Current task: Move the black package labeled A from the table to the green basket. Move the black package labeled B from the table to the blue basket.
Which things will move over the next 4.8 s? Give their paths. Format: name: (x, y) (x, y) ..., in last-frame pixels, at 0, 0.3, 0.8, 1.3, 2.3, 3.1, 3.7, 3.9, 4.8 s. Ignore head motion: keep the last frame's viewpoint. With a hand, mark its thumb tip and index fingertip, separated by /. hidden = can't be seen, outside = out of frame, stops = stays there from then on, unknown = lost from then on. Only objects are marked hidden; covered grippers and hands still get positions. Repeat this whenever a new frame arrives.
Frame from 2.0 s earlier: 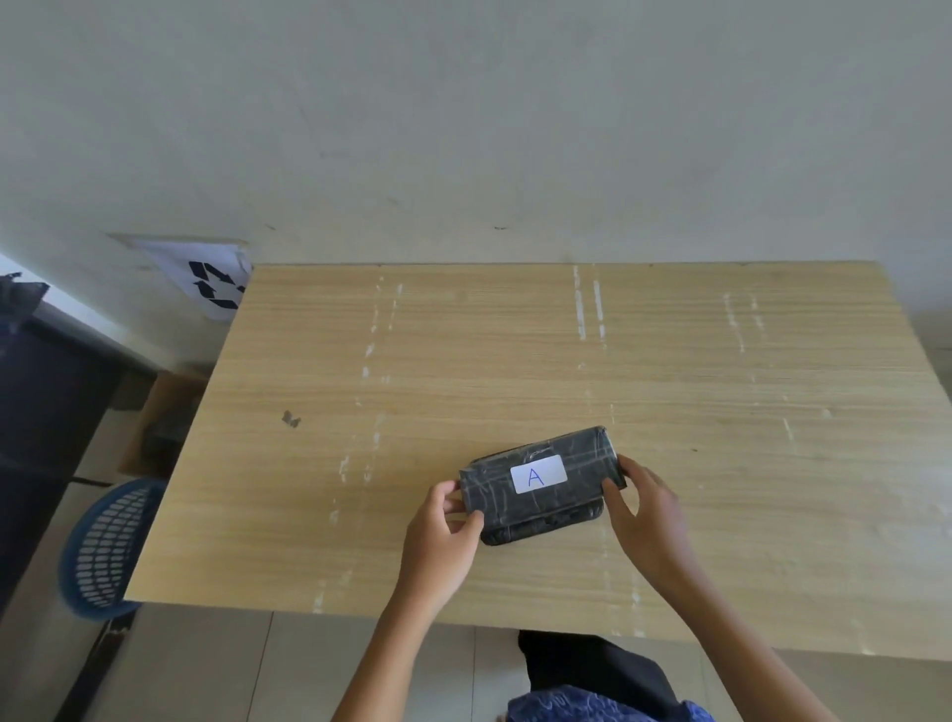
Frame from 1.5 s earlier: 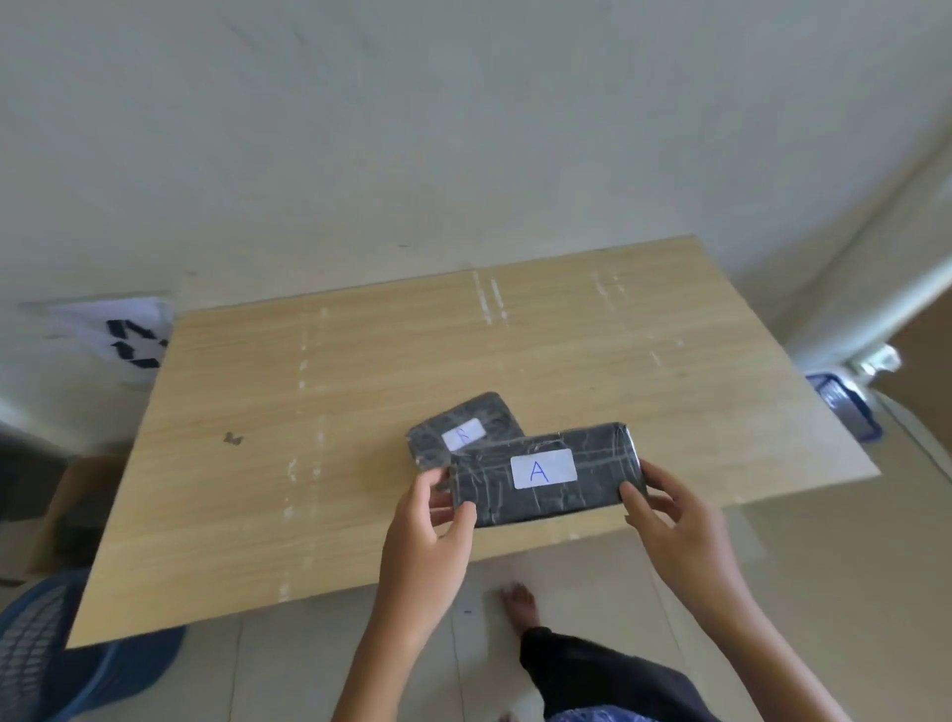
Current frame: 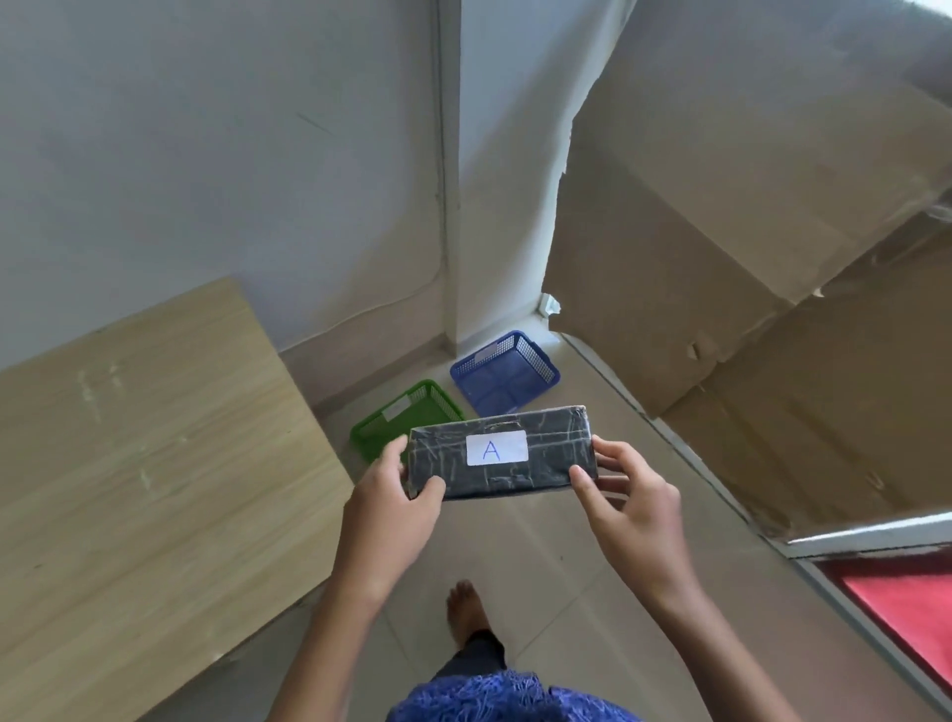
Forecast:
black package labeled A: (500, 451) (488, 379) (438, 329) (416, 350) (411, 431) stops
left hand: (435, 473)/(402, 427) (446, 389)/(408, 375) (411, 350)/(368, 358) (399, 371)/(369, 378) (403, 448)/(392, 449) (416, 396)/(398, 383) (440, 388)/(405, 365) (412, 452)/(361, 441) outside
right hand: (571, 476)/(579, 446) (544, 388)/(553, 369) (486, 315)/(479, 301) (447, 332)/(442, 329) (431, 424)/(426, 421) (448, 370)/(441, 358) (465, 354)/(446, 340) (439, 403)/(409, 395) outside

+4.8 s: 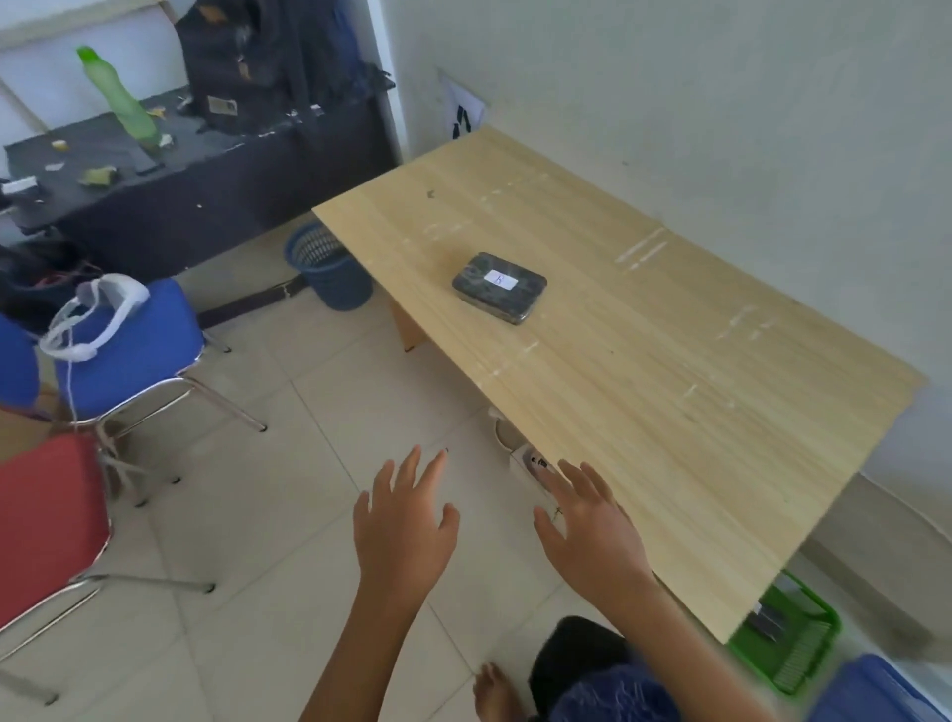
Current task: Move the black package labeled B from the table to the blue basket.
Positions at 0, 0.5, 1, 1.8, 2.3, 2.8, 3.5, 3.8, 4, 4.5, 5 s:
black package labeled B: (500, 284) (500, 284) (500, 284) (507, 285) (566, 345) (686, 642) outside outside outside outside outside
left hand: (449, 499)/(440, 446) (436, 348)/(442, 314) (463, 267)/(473, 246) (485, 265)/(491, 261) (545, 311)/(565, 291) (652, 564)/(700, 538) outside outside outside outside outside
right hand: (537, 505)/(542, 462) (499, 344)/(510, 325) (531, 297)/(550, 292) (534, 307)/(533, 312) (583, 401)/(600, 393) outside outside outside outside outside outside

